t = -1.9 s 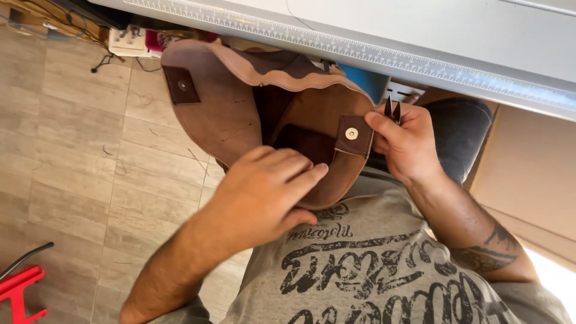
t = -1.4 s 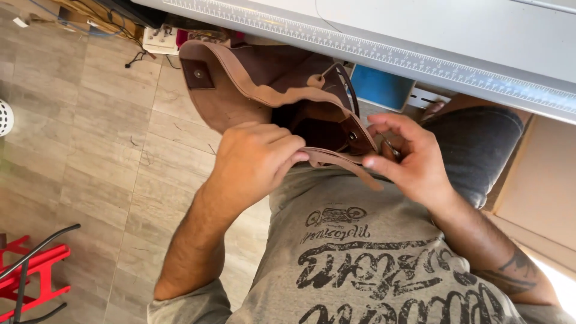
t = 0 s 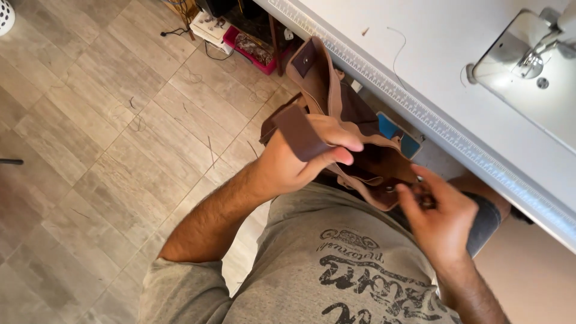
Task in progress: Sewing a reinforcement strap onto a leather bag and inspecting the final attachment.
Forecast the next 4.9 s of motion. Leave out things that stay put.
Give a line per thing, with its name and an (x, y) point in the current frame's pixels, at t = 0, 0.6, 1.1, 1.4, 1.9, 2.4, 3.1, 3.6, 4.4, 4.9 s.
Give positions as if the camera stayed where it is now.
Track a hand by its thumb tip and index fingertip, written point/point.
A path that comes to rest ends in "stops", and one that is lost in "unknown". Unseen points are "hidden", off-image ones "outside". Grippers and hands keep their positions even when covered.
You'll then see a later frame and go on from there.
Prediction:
brown leather tote bag: (347, 135) (335, 147) (340, 148) (366, 144) (390, 139) (386, 137) (389, 131) (387, 131) (380, 133) (380, 134)
metal thread snips: (423, 194) (425, 137) hidden hidden hidden hidden hidden hidden hidden hidden
dark brown leather strip end: (300, 133) (422, 116) (442, 106) (414, 150) (392, 147) (385, 165) (405, 159) (409, 159) (414, 161) (419, 163)
left hand: (351, 152)/(363, 145) (383, 141)/(400, 99) (393, 132)/(382, 134) (403, 141)/(376, 160) (400, 182)/(371, 194) (376, 163)/(403, 158) (378, 183)/(412, 162) (380, 175)/(414, 158) (381, 181)/(417, 160) (383, 183)/(419, 162)
right hand: (397, 189)/(410, 168) (381, 134)/(388, 124) (425, 127)/(397, 123) (430, 155)/(393, 146) (402, 165)/(383, 163) (385, 187)/(376, 185) (382, 182)/(372, 174) (383, 179)/(364, 168) (388, 180)/(369, 172) (390, 181)/(372, 175)

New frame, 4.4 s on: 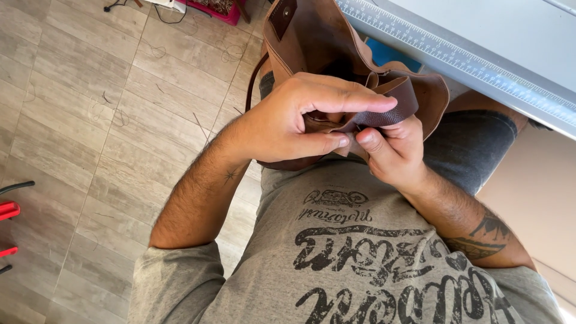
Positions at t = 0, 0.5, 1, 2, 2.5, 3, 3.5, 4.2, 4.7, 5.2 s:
brown leather tote bag: (342, 76) (343, 77) (347, 77) (364, 88) (321, 80) (328, 94) (372, 92) (370, 110) (302, 107) (296, 111)
dark brown leather strip end: (392, 104) (396, 107) (402, 109) (374, 65) (153, 139) hidden hidden hidden hidden hidden
left hand: (355, 139)/(390, 106) (358, 141)/(395, 108) (360, 146)/(399, 113) (343, 150)/(358, 62) (140, 144)/(135, 136) unknown
right hand: (364, 135)/(345, 126) (366, 136)/(347, 131) (366, 137)/(351, 137) (399, 162)/(382, 116) (360, 84)/(358, 82) (365, 143)/(362, 135) (397, 149)/(383, 139) (401, 186)/(394, 183) (298, 220)/(304, 214) (282, 223)/(282, 213)

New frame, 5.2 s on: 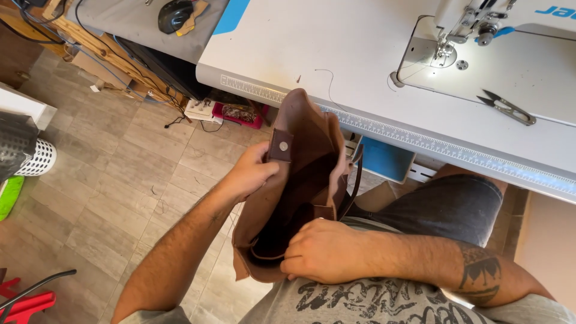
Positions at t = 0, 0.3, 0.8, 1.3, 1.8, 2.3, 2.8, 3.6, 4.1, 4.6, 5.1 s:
brown leather tote bag: (297, 189) (289, 196) (302, 188) (307, 187) (305, 188) (308, 192) (308, 187) (300, 186) (320, 176) (298, 116) (322, 57)
left hand: (274, 168)/(282, 160) (254, 161)/(260, 157) (265, 155)/(268, 130) (272, 156)/(269, 135) (284, 149)/(282, 148) (288, 148)/(284, 153) (289, 145)/(287, 145) (259, 180)/(270, 145) (298, 215)/(248, 183) (189, 78)/(185, 82) outside
right hand: (289, 276)/(290, 270) (305, 200)/(304, 195) (301, 122)/(304, 128) (333, 136)/(326, 129) (318, 148)/(317, 142) (303, 146)/(305, 147) (306, 147)/(308, 148) (310, 151)/(317, 148) (310, 125)/(316, 132) (340, 76)/(347, 81) (377, 72)/(382, 68)

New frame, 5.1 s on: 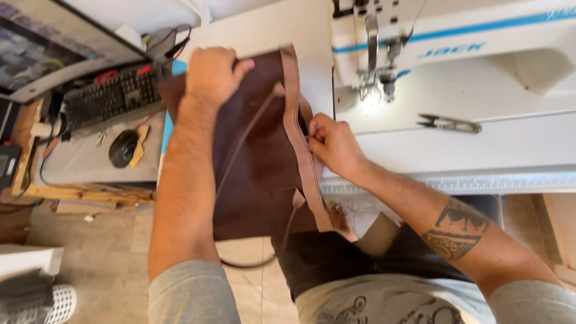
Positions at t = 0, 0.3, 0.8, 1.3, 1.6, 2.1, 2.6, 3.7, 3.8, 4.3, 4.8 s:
brown leather tote bag: (256, 148) (250, 140) (238, 140) (232, 142) (230, 147) (235, 151) (243, 152) (242, 153) (234, 147) (234, 148) (244, 143)
left hand: (251, 66)/(230, 60) (315, 166)/(307, 160) (299, 178)/(294, 175) (282, 167)/(287, 164) (275, 184)/(294, 174) (270, 167)/(275, 163) (274, 186)/(272, 194) (189, 201)/(189, 213) (174, 186)/(173, 199) (176, 190)/(183, 196) (182, 193)/(189, 199)
right hand: (311, 141)/(313, 139) (310, 137)/(310, 132) (304, 131)/(307, 128) (292, 200)/(306, 175) (300, 190)/(295, 181) (314, 162)/(320, 151) (319, 186)/(315, 189) (304, 178)/(305, 172) (304, 178)/(308, 171) (290, 186)/(295, 158) (310, 159)/(312, 161)

